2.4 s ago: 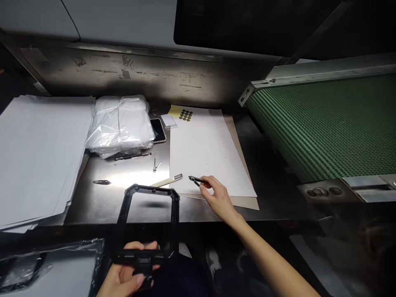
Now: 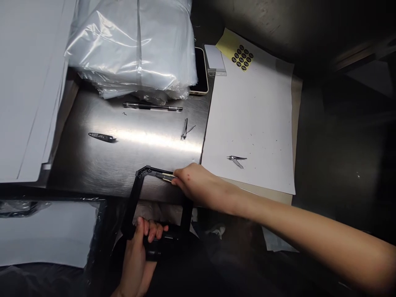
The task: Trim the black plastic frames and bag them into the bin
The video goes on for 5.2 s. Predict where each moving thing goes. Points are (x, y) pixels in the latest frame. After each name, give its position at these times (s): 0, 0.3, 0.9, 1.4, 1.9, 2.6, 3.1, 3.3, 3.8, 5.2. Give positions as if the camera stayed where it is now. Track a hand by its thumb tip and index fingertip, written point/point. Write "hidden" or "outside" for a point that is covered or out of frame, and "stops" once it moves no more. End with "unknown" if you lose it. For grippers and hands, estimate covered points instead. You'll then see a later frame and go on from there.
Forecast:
cream craft knife: (173, 178) (173, 179) (171, 178) (169, 176) (177, 179) (177, 177) (191, 162) stops
right hand: (177, 180)/(182, 189) (178, 183)/(180, 189) (201, 188)/(175, 175) (192, 181)/(173, 173) (194, 188)/(185, 189) (181, 177)/(172, 178) (156, 175)/(156, 175) (156, 173)/(156, 175) (154, 170)/(152, 177) (87, 28)/(93, 34)

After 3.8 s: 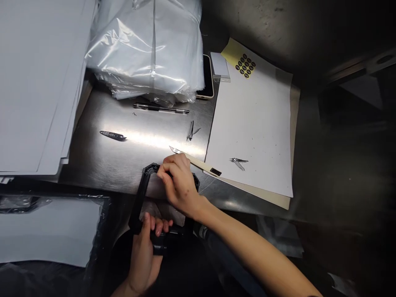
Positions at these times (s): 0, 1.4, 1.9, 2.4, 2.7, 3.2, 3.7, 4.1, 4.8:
black plastic frame: (164, 206) hidden hidden outside outside outside (133, 292) outside outside
clear plastic bag: hidden (139, 22) hidden (159, 289) outside (134, 280) (145, 254) (141, 258) (133, 272)
right hand: (165, 168)/(161, 174) (111, 33)/(114, 38) unknown

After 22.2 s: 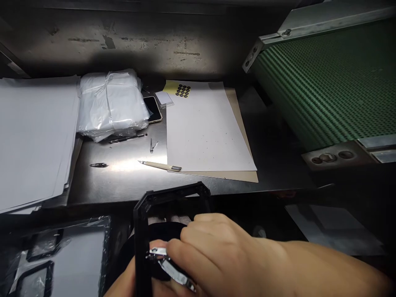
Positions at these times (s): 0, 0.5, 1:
large silver nail clipper: (167, 262) (161, 260) (183, 185)
right hand: (166, 276)/(173, 265) (174, 279)/(178, 276) (194, 185)/(182, 180)

